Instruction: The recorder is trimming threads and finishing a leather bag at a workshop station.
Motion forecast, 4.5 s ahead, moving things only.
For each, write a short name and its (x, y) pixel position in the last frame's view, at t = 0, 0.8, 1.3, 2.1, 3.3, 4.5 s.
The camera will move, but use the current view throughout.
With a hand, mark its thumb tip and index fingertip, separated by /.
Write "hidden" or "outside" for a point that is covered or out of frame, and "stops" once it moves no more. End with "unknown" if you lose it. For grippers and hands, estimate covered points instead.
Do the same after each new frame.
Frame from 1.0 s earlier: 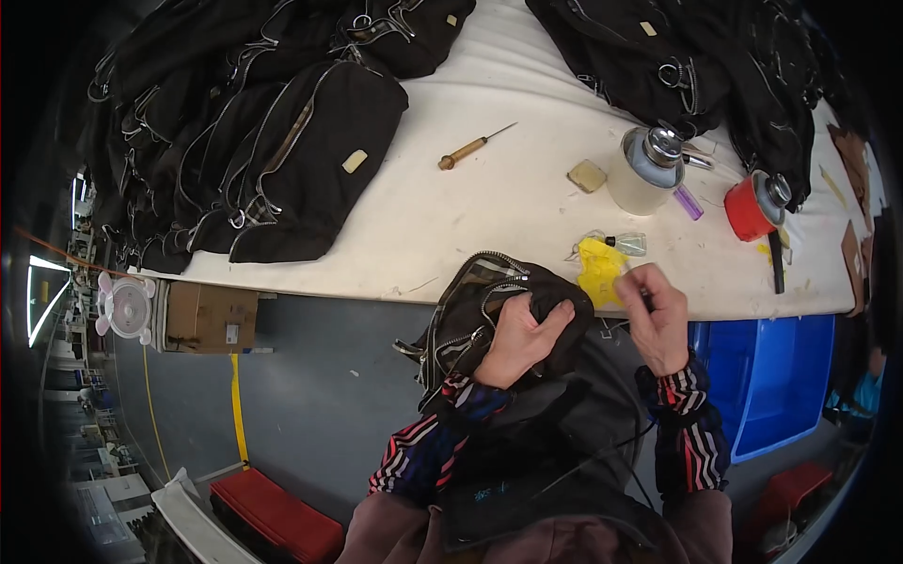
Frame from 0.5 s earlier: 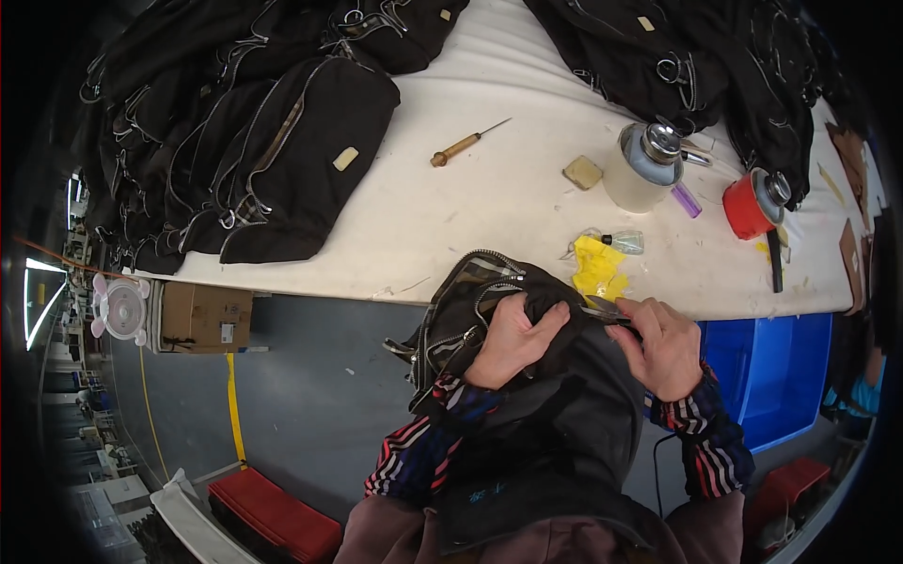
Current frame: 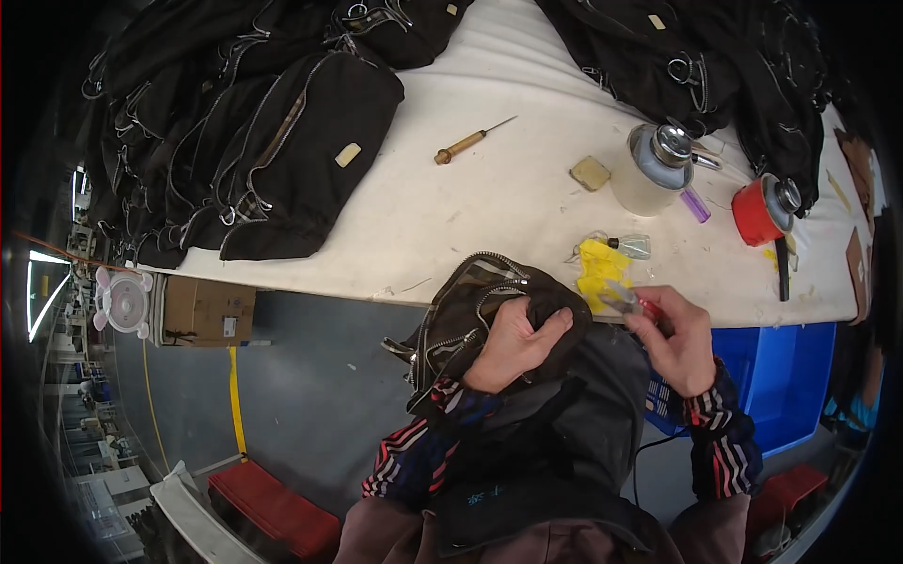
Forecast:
dark zippered bag with plaid lining: (490, 320) (486, 319) (486, 318) (489, 319) (420, 389) (420, 388)
red-handled thread snips: (635, 303) (611, 323) (612, 318) (618, 318) (668, 271) (668, 271)
left hand: (568, 314)/(569, 315) (571, 314)/(572, 316) (571, 315)/(574, 317) (571, 315)/(570, 316) (439, 445)/(445, 453) (497, 466)/(479, 458)
right hand: (630, 320)/(641, 297) (623, 341)/(629, 314) (624, 335)/(633, 313) (625, 339)/(635, 315) (524, 353)/(527, 355) (471, 384)/(468, 395)

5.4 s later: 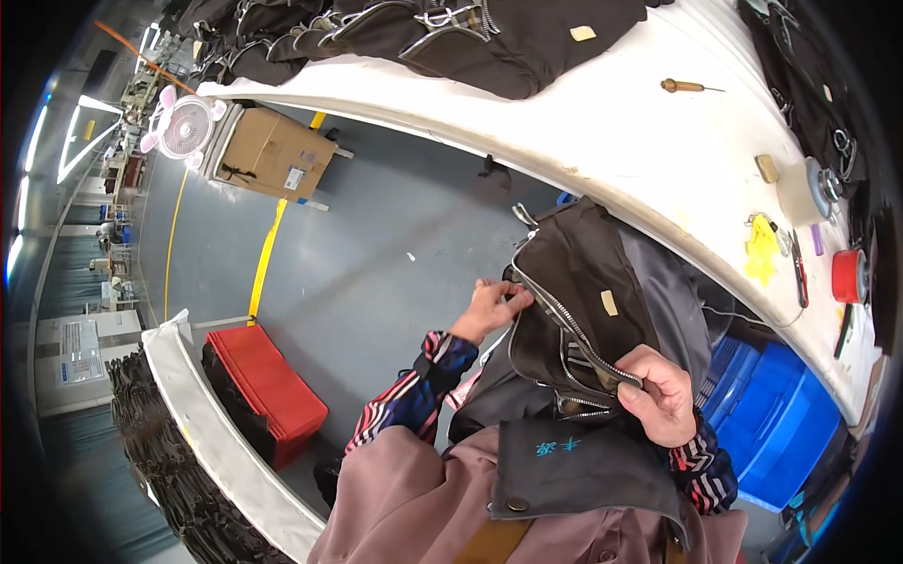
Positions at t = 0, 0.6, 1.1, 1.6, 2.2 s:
dark zippered bag with plaid lining: (578, 310) (551, 293) (525, 279) (565, 289) (569, 301)
left hand: (532, 298)/(526, 292) (466, 267)/(469, 268) (474, 284)/(482, 261) (470, 288)/(502, 269) (476, 252)/(515, 241)
right hand: (625, 387)/(623, 387) (624, 319)/(648, 275) (594, 288)/(591, 273) (685, 274)/(684, 247) (646, 293)/(639, 289)

